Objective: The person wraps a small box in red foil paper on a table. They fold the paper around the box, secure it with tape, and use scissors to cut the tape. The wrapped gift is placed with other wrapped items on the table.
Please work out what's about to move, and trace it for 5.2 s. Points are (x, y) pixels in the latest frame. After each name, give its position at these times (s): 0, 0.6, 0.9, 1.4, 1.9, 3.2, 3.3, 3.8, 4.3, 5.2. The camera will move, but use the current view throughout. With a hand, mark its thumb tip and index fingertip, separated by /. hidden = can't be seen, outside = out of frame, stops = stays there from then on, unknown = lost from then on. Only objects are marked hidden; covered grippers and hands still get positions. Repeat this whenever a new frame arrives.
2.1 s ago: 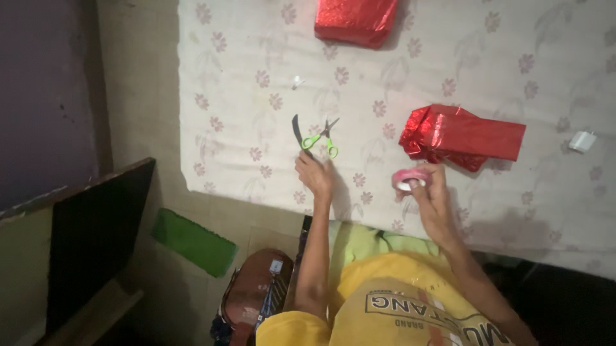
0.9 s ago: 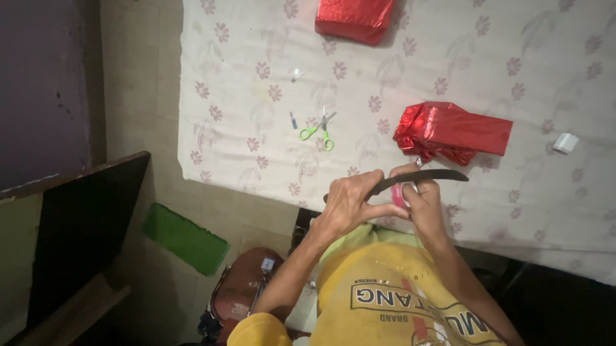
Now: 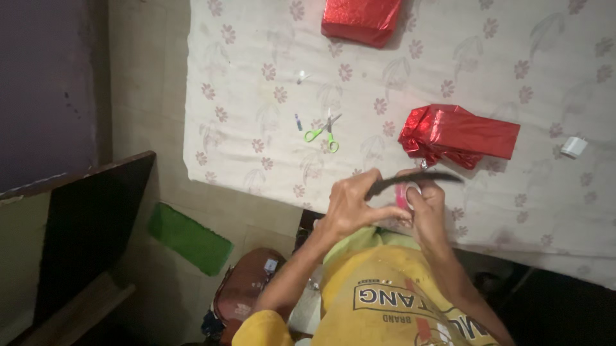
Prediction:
dark curved knife: (397, 180) (400, 185) (401, 195) (401, 185) (389, 163) (382, 149) (384, 150) (280, 106) (265, 101) (265, 101)
green-handled scissors: (325, 132) (325, 132) (325, 132) (325, 132) (325, 132) (325, 132) (325, 132) (325, 132) (320, 120) (379, 205)
pink tape roll: (405, 196) (400, 200) (406, 199) (404, 198) (409, 195) (385, 199) (387, 205) (397, 211) (399, 204) (415, 213)
left hand: (405, 217)/(374, 196) (400, 216)/(379, 193) (407, 214)/(385, 198) (404, 210)/(383, 193) (397, 193)/(387, 181) (376, 173)/(374, 168) (377, 173)/(373, 169) (295, 126)/(275, 107) (330, 140)/(315, 123) (360, 223)/(368, 194)
right hand: (405, 187)/(398, 180) (401, 192)/(394, 187) (403, 185)/(397, 181) (405, 183)/(398, 183) (411, 186)/(402, 179) (384, 200)/(390, 178) (380, 204)/(383, 187) (394, 203)/(386, 177) (387, 201)/(394, 174) (411, 209)/(418, 188)

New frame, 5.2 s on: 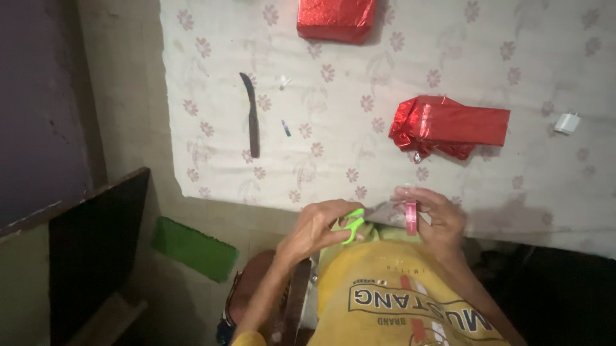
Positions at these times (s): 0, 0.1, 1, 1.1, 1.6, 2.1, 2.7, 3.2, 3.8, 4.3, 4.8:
green-handled scissors: (363, 221) (366, 224) (375, 229) (375, 230) (370, 233) (374, 227) (376, 229) (386, 237) (377, 219) (369, 222) (365, 214)
pink tape roll: (411, 217) (412, 223) (409, 238) (410, 237) (403, 238) (410, 217) (412, 206) (420, 206) (403, 202) (413, 206) (413, 215)
left hand: (355, 233)/(361, 203) (353, 243)/(359, 214) (347, 241)/(364, 214) (347, 239)/(364, 213) (342, 243)/(355, 219) (406, 239)/(388, 211) (408, 223)/(385, 214) (415, 223)/(392, 216) (402, 210)/(384, 210) (406, 219)/(384, 211) (368, 236)/(347, 198)
right hand: (407, 213)/(412, 192) (408, 216)/(413, 193) (402, 231)/(406, 207) (400, 233)/(407, 207) (398, 227)/(405, 206) (411, 208)/(418, 188) (408, 200)/(425, 175) (410, 205)/(430, 183) (415, 202)/(419, 191) (398, 205)/(433, 169) (408, 210)/(422, 175)

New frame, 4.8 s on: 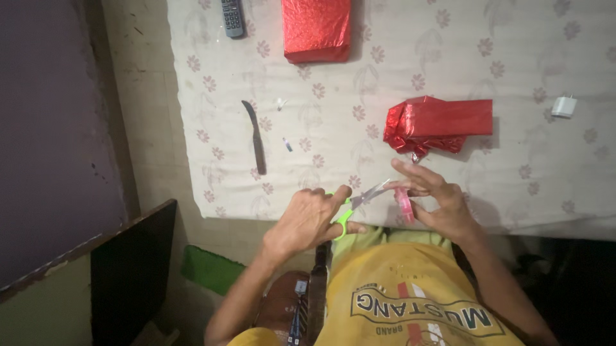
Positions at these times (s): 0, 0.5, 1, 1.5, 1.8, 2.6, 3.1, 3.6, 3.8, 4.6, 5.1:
green-handled scissors: (352, 205) (355, 198) (352, 198) (352, 201) (309, 182) (316, 124) stops
pink tape roll: (404, 205) (398, 210) (396, 212) (398, 220) (411, 209) (398, 215) (418, 203) (437, 187) (444, 181) stops
flat narrow red foil gift: (452, 118) (452, 118) (452, 118) (452, 118) (452, 118) (452, 118) (452, 118) (443, 107) (443, 106) (346, 100) (346, 100)
small box in loose red foil: (407, 127) (407, 127) (407, 127) (407, 127) (407, 127) (407, 127) (407, 127) (407, 127) (426, 133) (422, 116) (419, 115)
left hand: (363, 229)/(341, 195) (357, 214)/(336, 193) (349, 207)/(330, 195) (330, 196)/(332, 195) (314, 203)/(312, 165) (402, 182)/(403, 177) (422, 161)/(420, 161) (410, 135)/(439, 88) (414, 142)/(433, 86) (417, 145)/(416, 134) (418, 147)/(416, 148)
right hand: (403, 203)/(407, 164) (397, 207)/(393, 169) (395, 209)/(389, 170) (392, 217)/(385, 172) (409, 204)/(406, 157) (406, 208)/(417, 162) (439, 193)/(448, 159) (441, 154)/(445, 138) (430, 149)/(434, 136) (429, 151)/(428, 143) (429, 155)/(425, 143)

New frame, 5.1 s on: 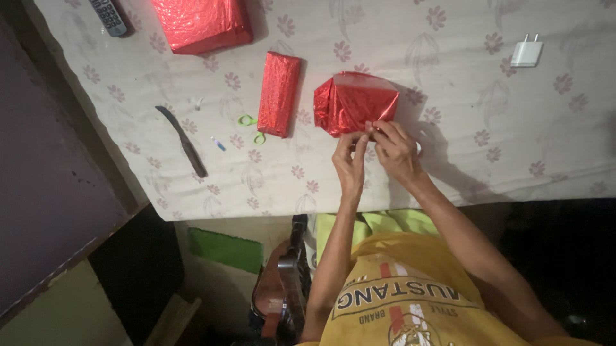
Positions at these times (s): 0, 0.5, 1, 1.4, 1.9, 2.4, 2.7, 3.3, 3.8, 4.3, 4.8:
small box in loose red foil: (357, 104) (357, 103) (355, 104) (357, 105) (362, 108) (364, 133) (368, 135) (382, 106) (373, 112) (372, 105) (370, 105)
left hand: (365, 138)/(365, 137) (360, 131)/(360, 140) (360, 133)/(357, 143) (363, 133)/(351, 150) (337, 128)/(334, 137) (324, 136)/(294, 125) (319, 147)/(316, 122) (343, 106)/(337, 96) (362, 89)/(365, 84) (368, 119)/(376, 101) (346, 118)/(331, 89)
right hand: (380, 141)/(372, 130) (370, 134)/(372, 130) (363, 130)/(373, 131) (367, 126)/(380, 128) (382, 114)/(404, 76) (401, 133)/(399, 89) (400, 108)/(387, 104) (431, 86)/(432, 68) (382, 120)/(380, 109) (385, 125)/(380, 99) (378, 127)/(365, 104)

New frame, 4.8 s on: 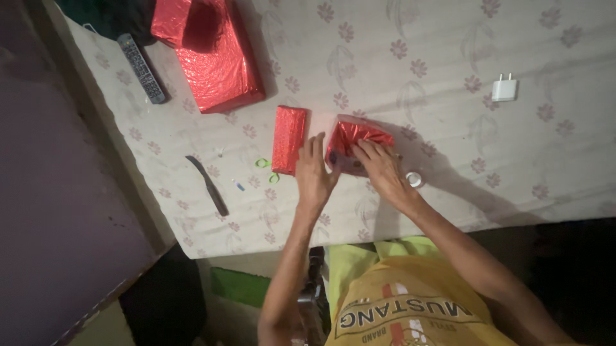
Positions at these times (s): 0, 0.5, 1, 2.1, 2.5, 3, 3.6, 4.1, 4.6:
small box in loose red foil: (360, 146) (360, 143) (366, 147) (372, 147) (372, 143) (371, 141) (373, 137) (372, 137) (370, 143)
left hand: (337, 160)/(322, 136) (352, 149)/(354, 144) (355, 142)/(360, 139) (369, 141)/(372, 135) (377, 152)/(381, 147) (369, 163)/(378, 159) (377, 177)/(383, 155) (367, 143)/(376, 134) (372, 134)/(376, 127)
right hand: (370, 165)/(356, 146) (367, 169)/(357, 154) (392, 157)/(396, 144) (392, 143)/(384, 138) (388, 143)/(385, 133) (387, 147)/(380, 137) (386, 154)/(382, 142) (379, 162)/(382, 139) (385, 145)/(384, 138)

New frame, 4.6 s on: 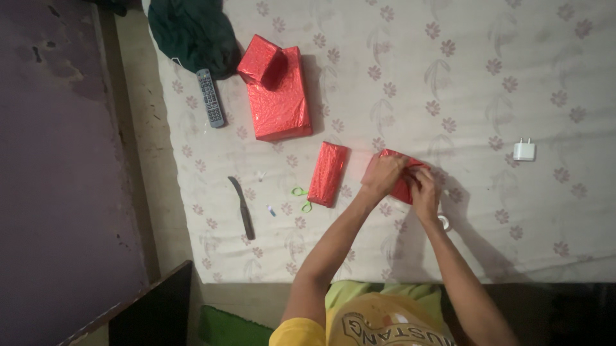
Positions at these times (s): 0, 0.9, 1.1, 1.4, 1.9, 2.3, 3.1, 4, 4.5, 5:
pink tape roll: (444, 223) (444, 223) (444, 223) (444, 223) (444, 223) (444, 223) (444, 223) (401, 171) (389, 175) (384, 179)
small box in loose red foil: (397, 175) (395, 182) (396, 181) (398, 180) (396, 180) (396, 180) (401, 185) (387, 186) stops
left hand: (399, 167)/(403, 162) (390, 177)/(394, 163) (384, 169)/(386, 163) (394, 178)/(394, 163) (388, 171)/(387, 165) (388, 172)/(382, 162) (389, 179)/(386, 166) (381, 166)/(376, 152) (382, 175)/(381, 158) (384, 188)/(381, 163)
right hand: (410, 178)/(409, 172) (406, 179)/(409, 176) (406, 178)/(411, 176) (406, 176)/(411, 174) (404, 196)/(406, 185) (393, 206)/(399, 184) (443, 233)/(448, 221) (398, 186)/(403, 178) (391, 191)/(393, 182) (391, 196)/(389, 187)

